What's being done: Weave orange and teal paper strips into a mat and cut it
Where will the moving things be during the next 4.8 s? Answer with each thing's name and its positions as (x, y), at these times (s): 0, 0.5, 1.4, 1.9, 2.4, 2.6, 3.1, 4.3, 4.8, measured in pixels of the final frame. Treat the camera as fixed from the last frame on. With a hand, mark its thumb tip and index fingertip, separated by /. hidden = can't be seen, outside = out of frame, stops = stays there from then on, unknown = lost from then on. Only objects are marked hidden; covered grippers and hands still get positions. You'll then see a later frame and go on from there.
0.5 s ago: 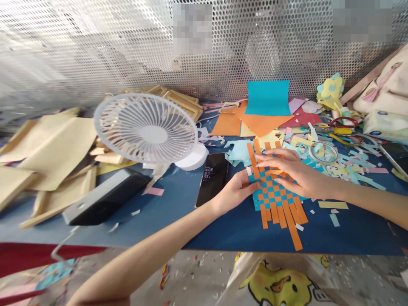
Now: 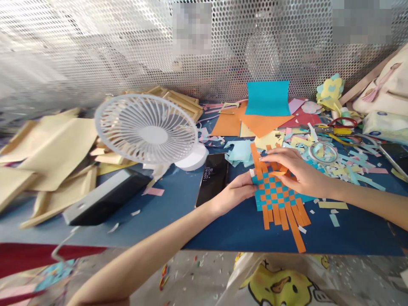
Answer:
orange and teal woven paper mat: (274, 189) (274, 189) (268, 179) (271, 177) (288, 190) (281, 187) (280, 185) (271, 174) (271, 179)
left hand: (265, 188)/(273, 178) (263, 188)/(268, 180) (264, 175)/(273, 153) (260, 173)/(273, 155) (259, 205)/(294, 210) (246, 198)/(281, 192) (252, 171)/(258, 161) (266, 186)/(270, 175) (267, 187)/(273, 180)
right hand: (277, 173)/(260, 164) (280, 172)/(262, 175) (275, 179)/(261, 162) (287, 173)/(275, 173) (330, 165)/(304, 166) (324, 162)/(303, 168) (308, 178)/(301, 177) (291, 219)/(274, 194) (291, 220)/(271, 195)

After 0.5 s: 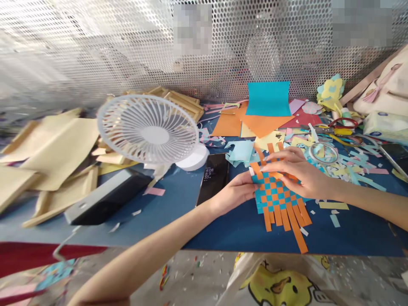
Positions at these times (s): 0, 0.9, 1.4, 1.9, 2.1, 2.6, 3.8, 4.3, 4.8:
orange and teal woven paper mat: (274, 190) (269, 179) (272, 177) (289, 190) (282, 188) (281, 185) (271, 174) (272, 180) (273, 185)
left hand: (264, 188)/(269, 180) (265, 175)/(274, 153) (261, 173)/(274, 155) (259, 205)/(294, 210) (247, 198)/(281, 192) (253, 171)/(259, 161) (266, 186)/(271, 175) (268, 187)/(274, 180) unknown
right hand: (280, 173)/(263, 175) (275, 180)/(262, 162) (288, 173)/(276, 173) (331, 166)/(304, 166) (325, 163)/(303, 168) (309, 178)/(301, 177) (291, 220)/(274, 194) (291, 220)/(272, 195) (210, 212)/(203, 185)

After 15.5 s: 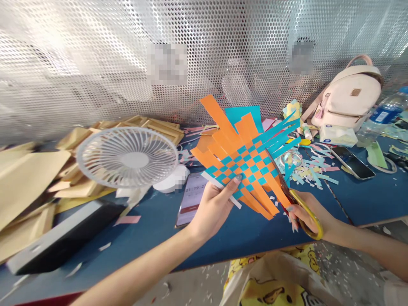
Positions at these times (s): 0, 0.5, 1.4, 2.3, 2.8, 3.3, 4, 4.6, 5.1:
orange and teal woven paper mat: (245, 164) (247, 169) (246, 171) (248, 176) (250, 177) (249, 177) (248, 177) (249, 181) (250, 183)
left hand: (249, 179)/(242, 161) (247, 180)/(244, 164) (245, 182)/(244, 169) (247, 187)/(247, 172) (247, 187)/(246, 171) (248, 188)/(246, 173) (245, 188)/(245, 175) (248, 191)/(248, 179) (250, 194)/(251, 177)
right hand: (278, 208)/(287, 210) (295, 205)/(278, 212) (292, 204)/(278, 211) (290, 204)/(277, 210) (289, 204)/(285, 215) (287, 205)/(285, 212) (286, 210)/(274, 203) stops

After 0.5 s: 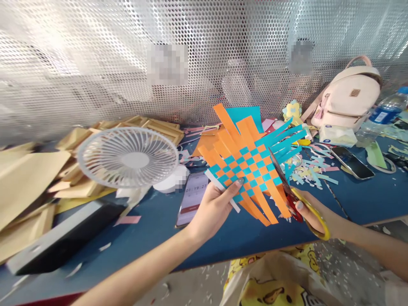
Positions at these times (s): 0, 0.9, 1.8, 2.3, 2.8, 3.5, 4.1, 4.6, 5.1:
orange and teal woven paper mat: (247, 169) (246, 170) (248, 176) (250, 177) (249, 177) (249, 177) (249, 181) stops
left hand: (247, 179)/(244, 164) (245, 182)/(244, 168) (247, 187)/(247, 171) (247, 187)/(247, 171) (248, 187)/(247, 173) (245, 187)/(245, 175) (248, 191)/(248, 179) (250, 193)/(251, 177) (250, 194)/(252, 177)
right hand: (295, 204)/(278, 212) (292, 203)/(278, 210) (290, 203)/(277, 210) (289, 204)/(285, 214) (287, 205)/(285, 212) (286, 210)/(274, 203) (286, 209)/(273, 206) (286, 208)/(273, 204) (286, 207)/(268, 200)

